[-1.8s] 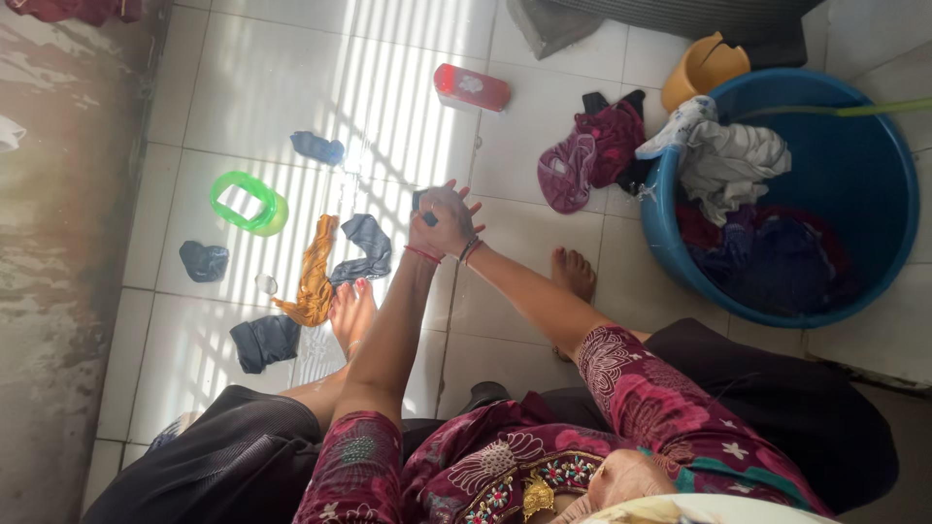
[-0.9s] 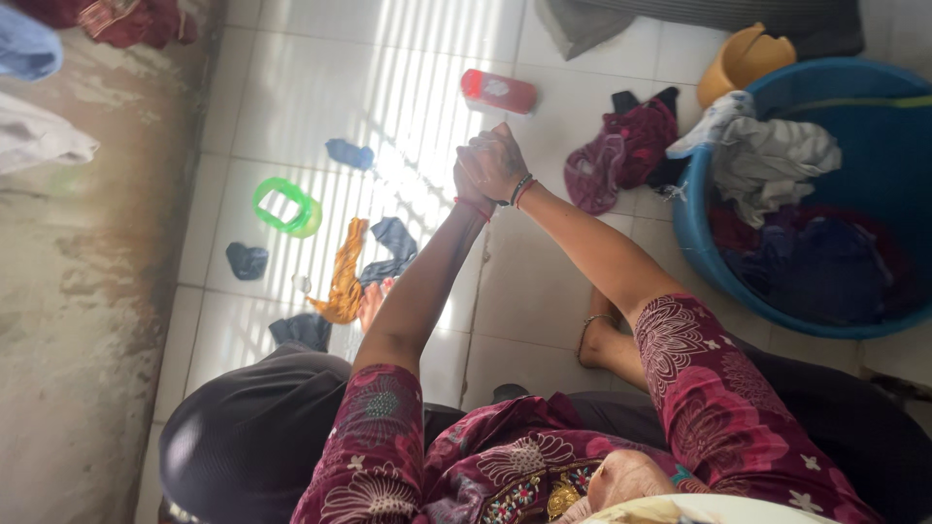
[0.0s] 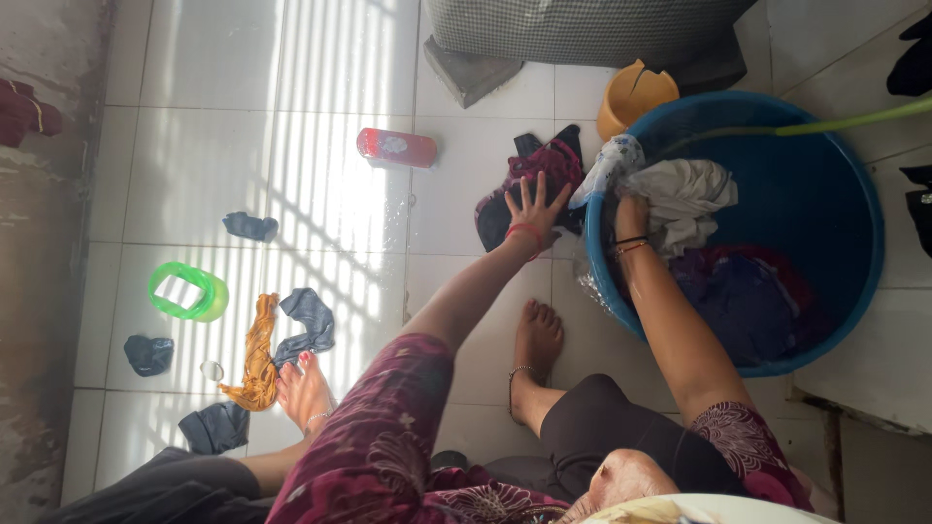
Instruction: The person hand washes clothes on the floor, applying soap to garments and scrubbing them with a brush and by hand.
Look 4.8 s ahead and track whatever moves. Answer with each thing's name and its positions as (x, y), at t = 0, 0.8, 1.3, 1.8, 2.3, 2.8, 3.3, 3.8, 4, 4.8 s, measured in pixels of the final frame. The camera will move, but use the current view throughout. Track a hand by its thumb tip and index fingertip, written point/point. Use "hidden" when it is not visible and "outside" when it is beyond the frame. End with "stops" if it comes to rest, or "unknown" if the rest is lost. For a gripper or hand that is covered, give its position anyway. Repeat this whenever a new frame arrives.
small black cloth: (498, 218) (485, 183) (468, 189) (461, 206) (461, 206) (461, 206) (461, 206) (461, 206) (489, 197) (519, 182)
maroon and black garment: (542, 178) (530, 175) (521, 176) (523, 180) (530, 214) (511, 210) (509, 207) (538, 200) (549, 197) (548, 204)
white cloth: (670, 192) (663, 179) (664, 194) (673, 167) (673, 167) (673, 167) (673, 167) (673, 167) (673, 167) (656, 185)
left hand: (556, 233)/(566, 185) (556, 193)/(548, 137) (522, 206)/(528, 185) (542, 205)/(530, 204) (535, 220)/(544, 201) (556, 227)/(574, 201) (569, 210)/(555, 161) (539, 215)/(536, 182) (567, 213)/(554, 179) (572, 196)/(563, 177)
right hand: (621, 177)/(610, 170) (626, 175)/(639, 166) (619, 186)/(619, 175) (625, 158)/(624, 147) (655, 167)/(649, 157) (650, 158)/(638, 147) (616, 147)/(597, 139) (641, 170)/(625, 163) (644, 171)/(628, 166) (606, 188)/(606, 190)

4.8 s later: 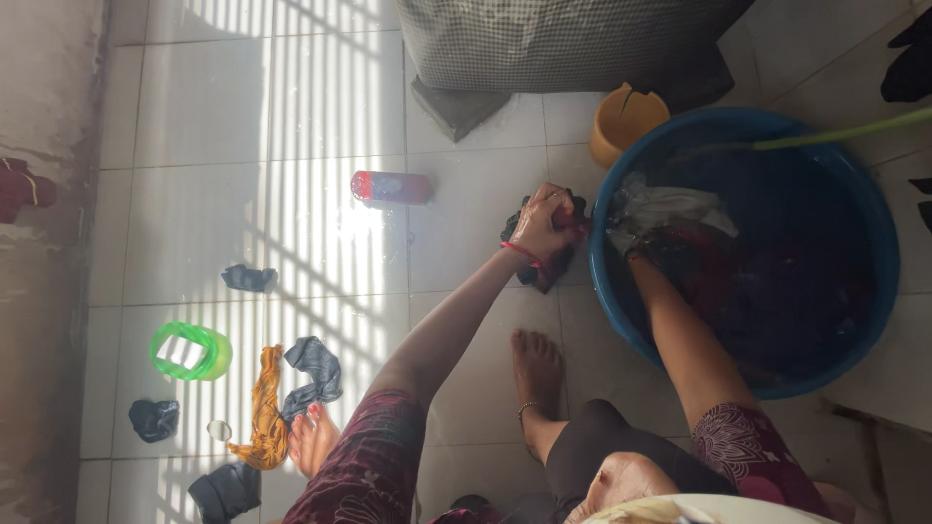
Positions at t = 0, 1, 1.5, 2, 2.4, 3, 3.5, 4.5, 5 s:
dark grey sock: (320, 371) (320, 371) (320, 371) (320, 371) (320, 371) (320, 371) (320, 371) (320, 371) (333, 357)
small black cloth: (521, 233) (508, 224) (509, 224) (495, 244) (508, 245) (468, 269) (484, 268) hidden hidden
maroon and black garment: (553, 233) (537, 240) (542, 245) (529, 262) (524, 260) (514, 264) (507, 287) (689, 200) (689, 200)
white cloth: (663, 213) (645, 227) (667, 232) (642, 223) (622, 216) (597, 207) stops
left hand: (577, 232)/(565, 214) (557, 283)/(544, 233) (552, 266)/(576, 204) (554, 263)/(544, 233) (507, 258)/(505, 229) (514, 312)/(509, 258) (496, 316)/(492, 274) (560, 260)/(539, 191) (391, 352)/(360, 332)
right hand: (611, 211)/(611, 212) (614, 223)/(626, 218) (646, 189)/(629, 188) (645, 193)/(628, 176) (648, 195)/(626, 190) (496, 339)/(523, 263) (498, 310)/(501, 269) (618, 245)/(632, 217) (587, 204)/(599, 179)

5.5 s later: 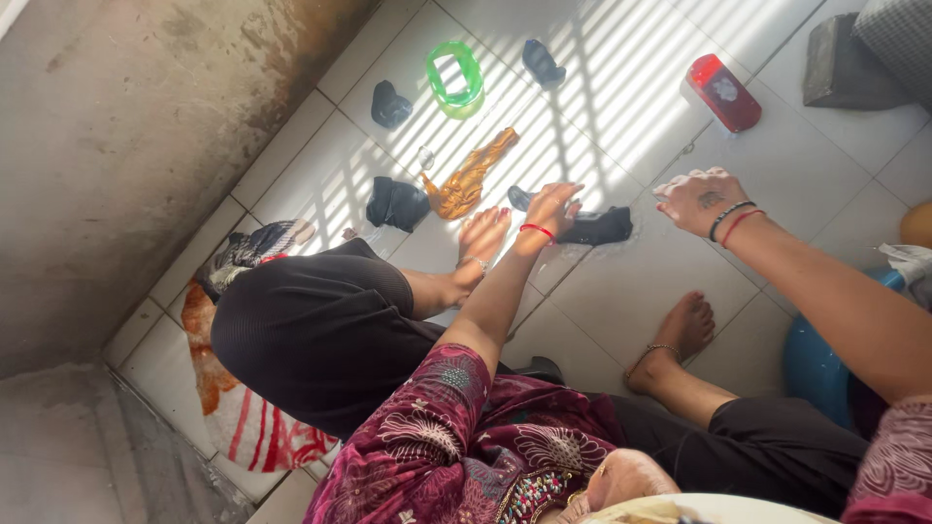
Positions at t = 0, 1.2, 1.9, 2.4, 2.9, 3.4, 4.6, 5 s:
dark grey sock: (580, 224) (635, 204) (674, 238) (709, 208) (754, 190) (708, 246) stops
dark grey sock: (396, 204) (605, 118) (708, 159) (708, 159) (708, 159) (647, 152) (704, 133) (641, 192)
left hand: (579, 224)/(582, 196) (577, 162)/(587, 146) (675, 205)/(682, 202) (707, 215)/(695, 196) (732, 201)/(732, 192) (598, 213)/(605, 185) (689, 105)/(699, 89) (577, 250)/(588, 244)
right hand: (661, 207)/(661, 194) (681, 190)/(689, 180) (692, 222)/(718, 202) (729, 235)/(748, 222) (776, 215)/(787, 196) (631, 215)/(630, 194) (753, 146)/(753, 131) (630, 255)/(636, 236)

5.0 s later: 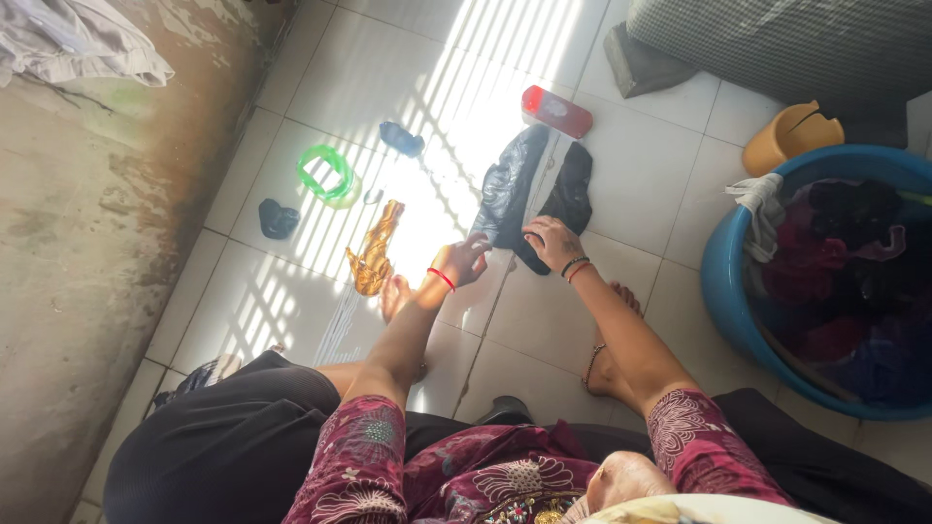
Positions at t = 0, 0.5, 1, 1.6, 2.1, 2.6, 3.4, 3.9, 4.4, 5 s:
white soap bar: (323, 172) (323, 172) (317, 164) (406, 197) (527, 147) (557, 147) (455, 231) (452, 224) (457, 199) (459, 210)
dark grey sock: (568, 196) (520, 191) (521, 198) (526, 210) (523, 220) (530, 215) (502, 243) (500, 221) (499, 228) (507, 234)
dark grey sock: (508, 189) (476, 189) (475, 185) (487, 196) (477, 204) (471, 225) (456, 223) (471, 191) (470, 195) (460, 206)
left hand: (482, 258)/(489, 249) (476, 269)/(483, 250) (418, 275)/(411, 267) (479, 286)/(476, 267) (479, 296)/(483, 279) (482, 299)/(482, 286) (486, 297)/(482, 294) (483, 294)/(478, 291) (481, 290)/(480, 280) (481, 291)/(481, 281)
right hand: (524, 243)/(522, 226) (490, 241)/(482, 221) (321, 192)/(312, 182) (401, 214)/(387, 193) (515, 150)/(522, 135) (543, 159)/(550, 144) (448, 263)/(446, 231) (455, 263)/(452, 234) (457, 242)/(455, 213) (466, 249)/(467, 217)

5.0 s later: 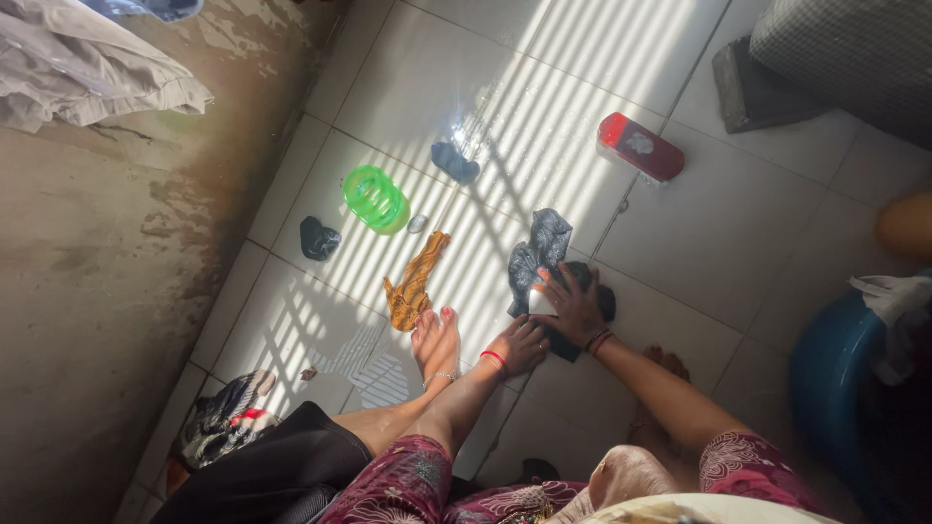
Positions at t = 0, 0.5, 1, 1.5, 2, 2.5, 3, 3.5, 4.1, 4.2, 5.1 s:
red scrubbing brush: (641, 147) (641, 147) (647, 169) (662, 227) (594, 241) (610, 230) (625, 237) (624, 199) (579, 250) (583, 241) (588, 243)
white soap bar: (543, 298) (491, 247) (412, 290) stops
dark grey sock: (585, 306) (593, 284) (588, 303) (596, 224) (574, 261) (581, 256) (585, 263) (587, 266) (612, 234) (611, 245) (593, 275)
dark grey sock: (534, 259) (535, 273) (522, 262) (547, 194) (533, 233) (537, 235) (539, 238) (552, 241) (591, 199) (591, 199) (560, 261)
left hand: (545, 355)/(546, 343) (554, 361)/(554, 348) (581, 299)/(581, 269) (570, 269)/(575, 244) (540, 327)/(551, 309) (547, 322)/(553, 305) (549, 318)/(558, 308) (540, 335)/(551, 322) (536, 312)/(552, 298) (548, 295)/(556, 281) (551, 337)/(563, 323)
right hand: (534, 309)/(541, 273) (491, 246)/(505, 212) (607, 174)/(626, 139) (647, 237)/(674, 203) (575, 249)/(579, 223) (581, 248)/(582, 219) (595, 243)/(601, 209) (584, 216)/(590, 194) (562, 249)/(559, 222) (565, 248)/(568, 223) (567, 251)/(569, 235)

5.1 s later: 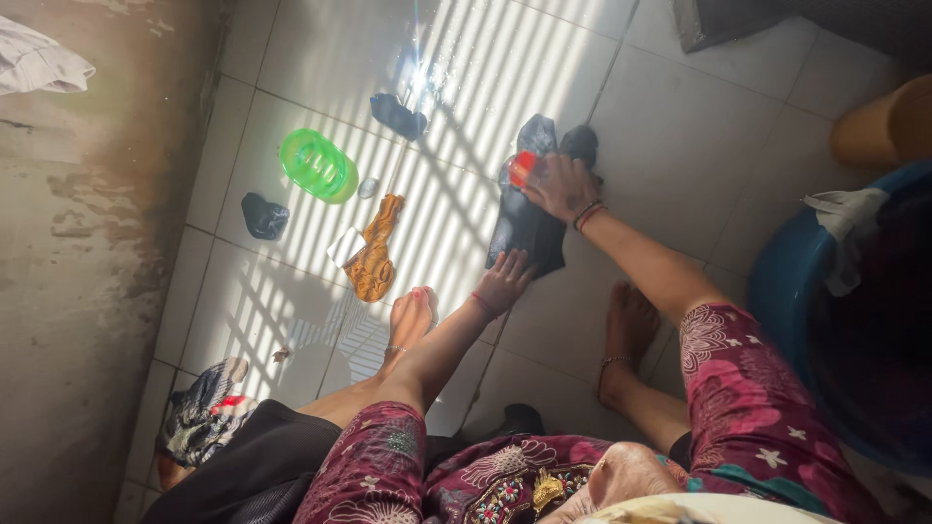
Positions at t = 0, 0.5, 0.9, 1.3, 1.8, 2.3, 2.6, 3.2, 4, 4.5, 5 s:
red scrubbing brush: (543, 176) (560, 119) (528, 194) (603, 135) (598, 160) (549, 249) (571, 125) (533, 214) (569, 104) (619, 197) (624, 207)
dark grey sock: (556, 211) (565, 206) (581, 197) (564, 193) (554, 203) (575, 215) (567, 226) (565, 227) (566, 221) (569, 211) (632, 66)
dark grey sock: (521, 201) (520, 201) (521, 206) (522, 171) (522, 194) (524, 209) (525, 210) (518, 226) (521, 211) (521, 196) (595, 96)
left hand: (522, 280)/(532, 265) (525, 279)/(538, 264) (527, 275)/(536, 263) (533, 206)/(532, 193) (536, 135)/(527, 126) (540, 280)/(544, 273) (534, 294)/(541, 278) (536, 294)/(542, 280) (541, 285)/(546, 268) (529, 265)/(538, 252) (622, 31)/(619, 26)
right hand: (527, 189)/(528, 173) (544, 132)/(551, 107) (510, 198)/(502, 170) (581, 144)/(607, 107) (581, 171)/(614, 127) (522, 260)/(510, 226) (534, 145)/(539, 107) (514, 219)/(508, 186) (559, 78)/(568, 52) (598, 184)/(641, 162) (616, 183)/(651, 169)

